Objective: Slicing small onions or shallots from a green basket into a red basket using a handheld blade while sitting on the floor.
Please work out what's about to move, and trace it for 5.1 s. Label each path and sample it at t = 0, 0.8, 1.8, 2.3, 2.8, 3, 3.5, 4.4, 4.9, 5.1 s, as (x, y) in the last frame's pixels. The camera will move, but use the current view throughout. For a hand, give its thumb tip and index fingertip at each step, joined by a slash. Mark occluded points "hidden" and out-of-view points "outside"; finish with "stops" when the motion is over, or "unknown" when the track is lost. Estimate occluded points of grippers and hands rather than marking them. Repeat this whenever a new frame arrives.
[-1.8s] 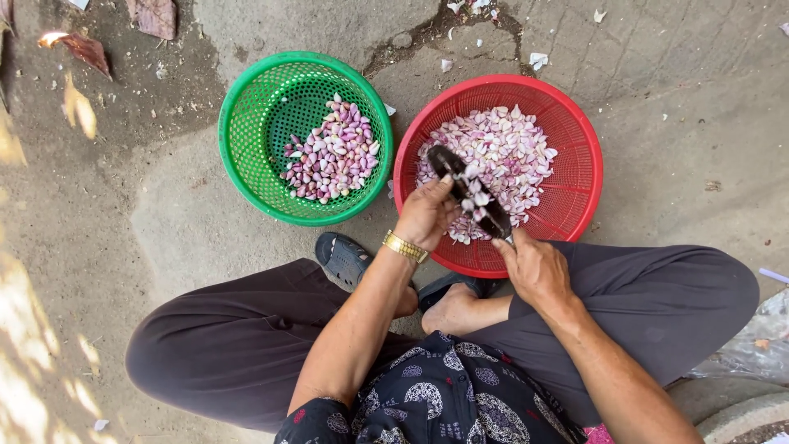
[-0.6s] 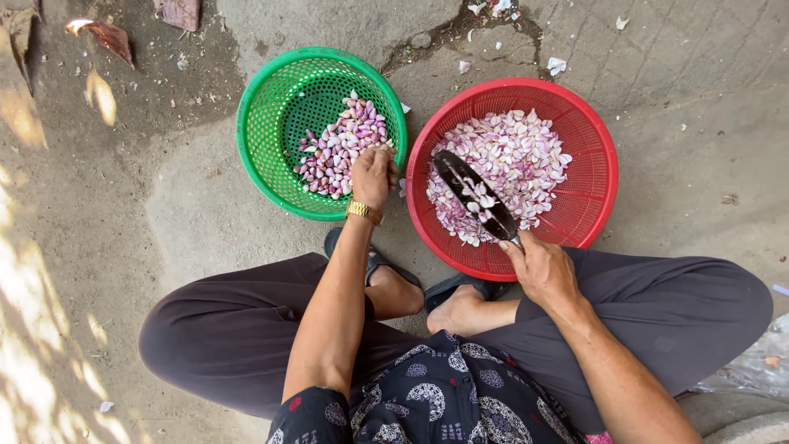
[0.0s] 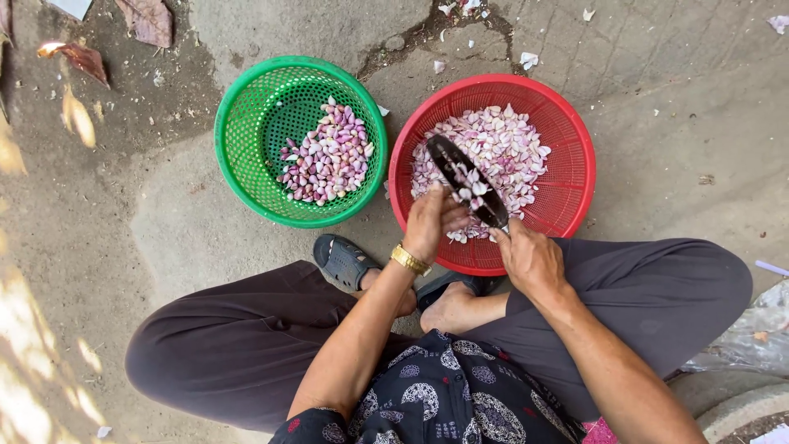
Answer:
dark handheld slicing blade: (469, 183) (459, 197) (482, 172) (478, 177) (472, 181) (470, 181) (469, 184) (453, 198) (473, 177) (461, 192)
left hand: (430, 178)/(449, 186) (435, 176)/(443, 182) (453, 194)/(452, 187) (361, 164)/(355, 164) (357, 173)/(350, 170) (356, 173)/(349, 168) (359, 172)/(344, 170) (406, 170)/(429, 175) (436, 178)/(454, 185) (436, 177)/(444, 180)

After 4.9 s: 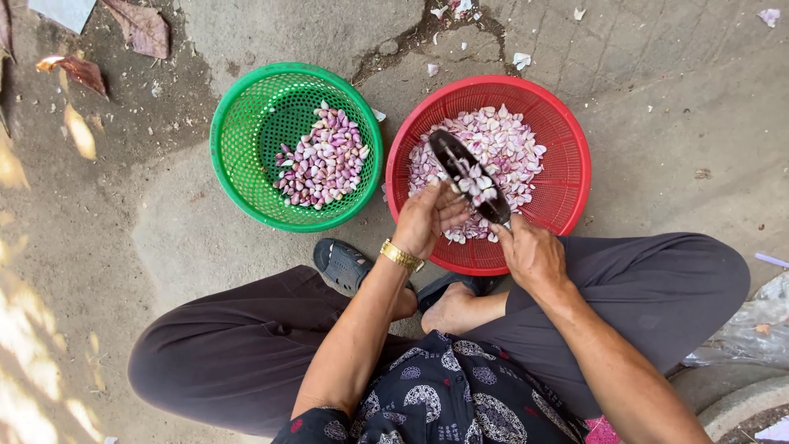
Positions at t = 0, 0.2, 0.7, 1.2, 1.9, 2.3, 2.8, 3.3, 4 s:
dark handheld slicing blade: (471, 178) (459, 193) (462, 194) (493, 163) (474, 171) (473, 172) (454, 190) stops
left hand: (434, 179)/(452, 186) (434, 178)/(442, 181) (440, 180)/(447, 185) (454, 200)/(452, 187) (346, 189)/(338, 184) (348, 180)/(346, 181) (395, 167)/(423, 172) (427, 174)/(443, 177) (435, 189)/(441, 186)
right hand: (495, 233)/(509, 236) (490, 244)/(505, 243) (492, 244)/(507, 244) (512, 225)/(526, 212) (504, 228)/(517, 210) (501, 229)/(512, 216) (490, 239)/(498, 227) (492, 241)/(500, 230) (492, 246)/(502, 233)

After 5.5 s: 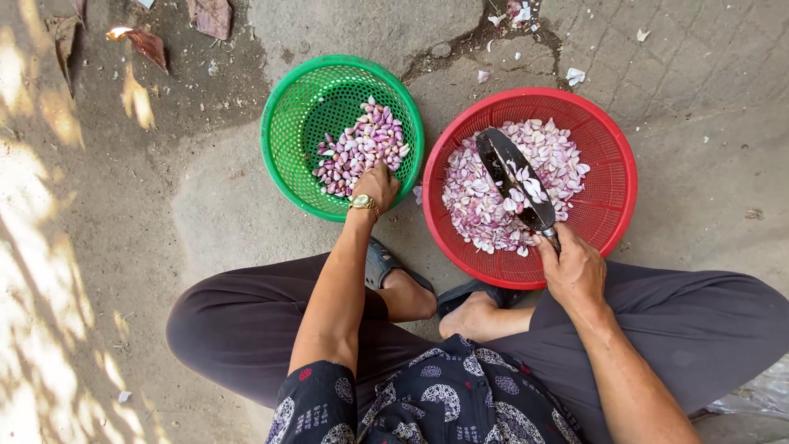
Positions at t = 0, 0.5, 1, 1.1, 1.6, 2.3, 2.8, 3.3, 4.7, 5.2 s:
dark handheld slicing blade: (517, 180) (511, 187) (509, 188) (495, 202) (506, 191) (506, 195) (508, 195) (517, 186) (494, 197) (510, 186)
left hand: (394, 178)/(389, 179) (442, 161)/(460, 169) (474, 182)/(488, 187) (468, 178)/(479, 183) (487, 186)/(494, 200) (483, 180)/(493, 194) (491, 180)/(495, 188) (373, 174)/(371, 174) (470, 187)/(474, 187) (486, 186)/(495, 192)
right hand: (536, 241)/(551, 228) (532, 246)/(543, 237) (531, 245)/(541, 238) (524, 252)/(535, 242) (531, 246)/(541, 239) (532, 249)/(544, 241) (534, 252)/(543, 244) (535, 242)/(542, 246) (524, 250)/(531, 238) (532, 243)/(541, 237)

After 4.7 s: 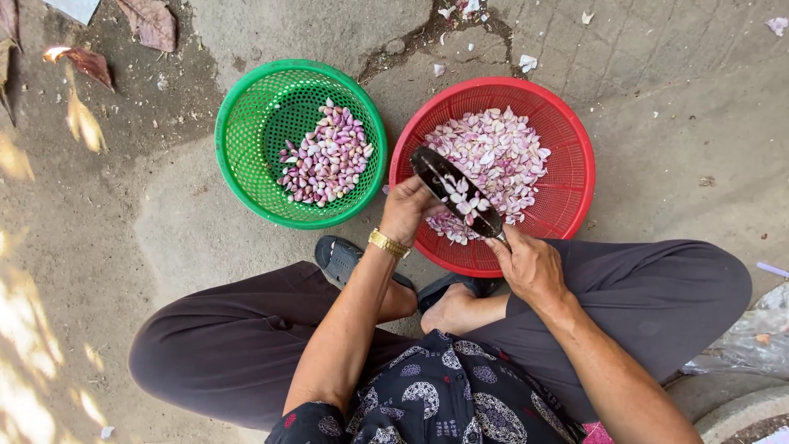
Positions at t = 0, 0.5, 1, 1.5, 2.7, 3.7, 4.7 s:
dark handheld slicing blade: (457, 194) (472, 181) (467, 186) (466, 193) (480, 177) (455, 201) (464, 194)
left hand: (433, 186)/(437, 186) (446, 184)/(457, 189) (446, 182)/(456, 190) (447, 188)/(452, 183) (340, 172)/(338, 169) (410, 168)/(435, 177) (439, 185)/(445, 187)
right hand: (492, 243)/(499, 230) (499, 236)/(508, 228) (498, 239)/(508, 228) (499, 245)/(509, 232) (506, 235)/(518, 225) (489, 246)/(500, 231) (496, 247)/(506, 234)

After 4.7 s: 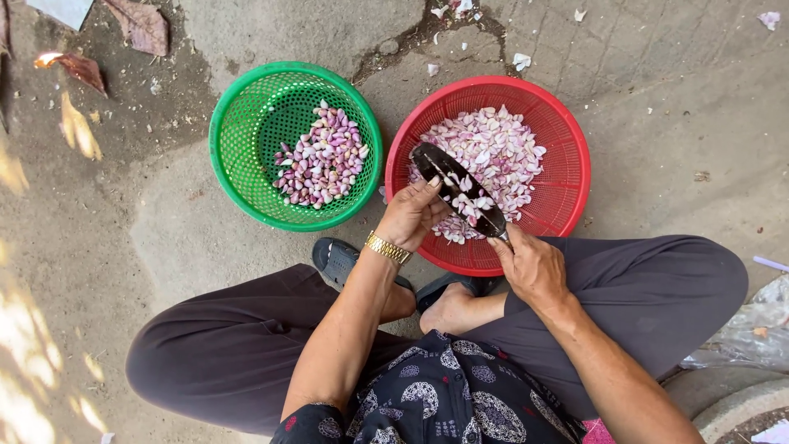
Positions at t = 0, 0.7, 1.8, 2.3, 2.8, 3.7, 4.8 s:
dark handheld slicing blade: (460, 191) (484, 169) (474, 181) (447, 197) (476, 177) (468, 180) (485, 160)
left hand: (435, 183)/(441, 184) (431, 177)/(431, 181) (424, 178)/(422, 165) (410, 177)/(426, 183) (444, 184)/(457, 190) (460, 197)/(460, 195) (356, 167)/(357, 165)
right hand: (493, 244)/(503, 231) (508, 227)/(517, 224) (502, 233)/(510, 231) (484, 243)/(494, 229) (503, 233)/(513, 225) (498, 232)/(506, 223) (505, 223)/(514, 210)

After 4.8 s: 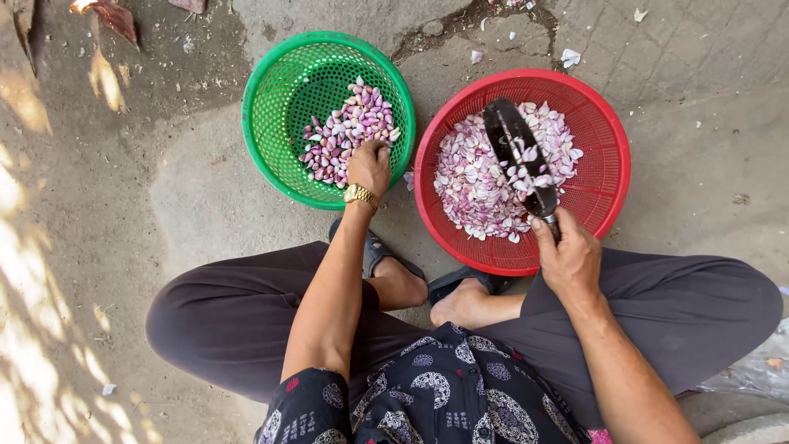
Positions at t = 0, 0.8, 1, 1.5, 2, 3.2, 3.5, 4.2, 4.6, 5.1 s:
dark handheld slicing blade: (520, 158) (491, 182) (496, 179) (491, 186) (515, 166) (497, 175) (482, 188) (485, 184) (489, 187) (527, 162)
left hand: (384, 151)/(384, 149) (460, 166)/(475, 172) (464, 167)/(477, 180) (473, 173)/(477, 185) (385, 157)/(389, 154) (408, 142)/(409, 144) (433, 153)/(455, 164) (469, 171)/(475, 180) (472, 172)/(477, 177) (428, 149)/(418, 133)
right hand: (533, 224)/(544, 212) (518, 238)/(528, 228) (521, 236)/(530, 227) (518, 240)/(529, 231) (533, 226)/(540, 226) (521, 232)/(530, 225) (514, 238)/(527, 227) (516, 241)/(529, 228) (518, 242)/(526, 234) (537, 223)/(543, 226)

